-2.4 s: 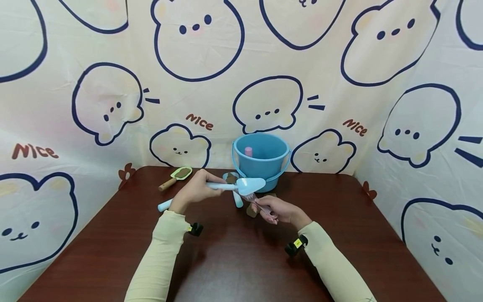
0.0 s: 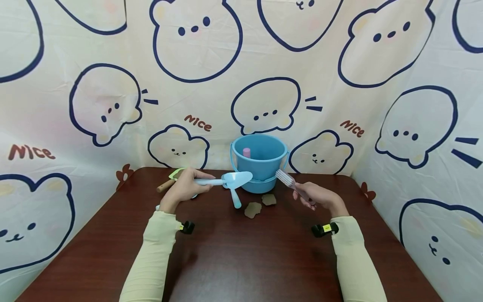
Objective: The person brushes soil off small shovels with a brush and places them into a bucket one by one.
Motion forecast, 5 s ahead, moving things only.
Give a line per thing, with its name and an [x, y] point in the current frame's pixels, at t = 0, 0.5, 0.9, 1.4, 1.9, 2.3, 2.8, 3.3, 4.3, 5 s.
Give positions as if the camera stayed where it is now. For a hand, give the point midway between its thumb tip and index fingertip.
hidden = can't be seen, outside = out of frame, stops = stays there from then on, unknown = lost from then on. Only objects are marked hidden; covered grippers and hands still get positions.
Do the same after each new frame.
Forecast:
light blue pointed shovel: [225, 180] [234, 178] [239, 174] [244, 162] [251, 155] stops
pink cleaning brush: [295, 186] [306, 188] [307, 188] [308, 188] [308, 188] [307, 190] stops
left hand: [209, 183] [218, 182] [224, 178] [229, 166] [237, 158] [240, 155] [241, 152] stops
right hand: [290, 191] [304, 196] [305, 196] [306, 197] [304, 196] [303, 197] stops

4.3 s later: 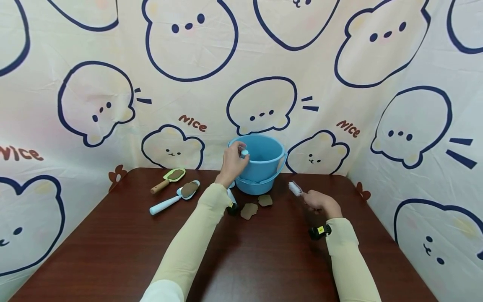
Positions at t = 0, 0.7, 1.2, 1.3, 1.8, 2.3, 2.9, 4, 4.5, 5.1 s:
light blue square shovel: [230, 194] [230, 194] [230, 194] [230, 194] [228, 188] [222, 186] [217, 189] [221, 197] [233, 198] [231, 198]
pink cleaning brush: [301, 193] [301, 193] [302, 194] [302, 193] [302, 193] [301, 195] [298, 195] [278, 195] [265, 192] [248, 198]
left hand: [242, 150] [241, 153] [227, 178] [228, 185] [228, 200] [216, 197] [208, 195] [204, 202] [215, 200] [216, 199]
right hand: [299, 200] [299, 201] [300, 200] [300, 201] [299, 201] [299, 201] [298, 203] [281, 202] [267, 201] [249, 207]

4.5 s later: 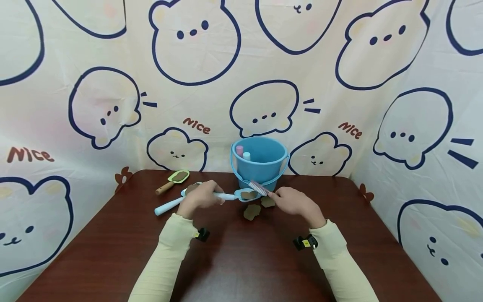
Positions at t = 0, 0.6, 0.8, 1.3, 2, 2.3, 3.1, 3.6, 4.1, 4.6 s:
pink cleaning brush: [268, 193] [251, 199] [253, 200] [259, 199] [266, 197] [265, 196] [251, 200] [259, 200] [265, 197] [255, 194]
right hand: [269, 201] [251, 208] [253, 209] [259, 208] [267, 205] [266, 203] [250, 212] [258, 210] [263, 207] [254, 205]

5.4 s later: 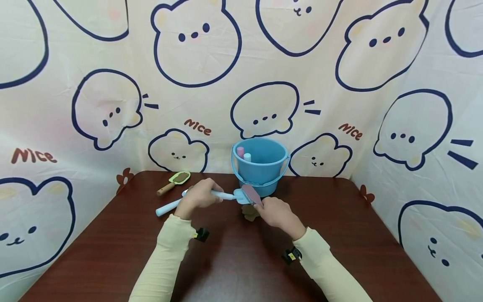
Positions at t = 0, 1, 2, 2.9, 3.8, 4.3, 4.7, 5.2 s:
pink cleaning brush: [257, 200] [267, 195] [253, 200] [262, 197] [260, 201] [255, 206] [249, 206] [251, 205]
right hand: [254, 211] [264, 206] [251, 213] [260, 209] [260, 212] [252, 215] stops

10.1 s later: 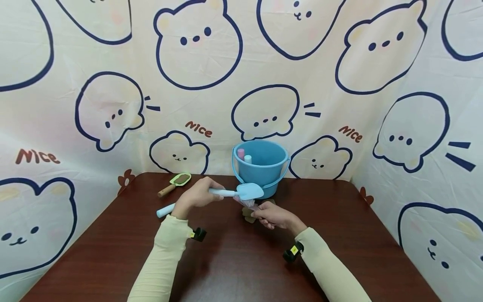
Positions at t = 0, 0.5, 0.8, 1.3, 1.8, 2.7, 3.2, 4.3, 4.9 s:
light blue square shovel: [237, 193] [238, 195] [236, 194] [234, 194] [230, 194] [221, 189] [223, 189] [240, 180] [246, 171]
pink cleaning brush: [254, 208] [254, 208] [256, 208] [259, 207] [263, 204] [273, 197] [292, 195] [309, 195] [309, 195]
left hand: [219, 196] [219, 197] [218, 197] [214, 198] [210, 198] [202, 192] [204, 192] [222, 184] [230, 176]
right hand: [253, 217] [252, 217] [255, 215] [257, 214] [260, 212] [270, 208] [287, 205] [304, 204] [304, 205]

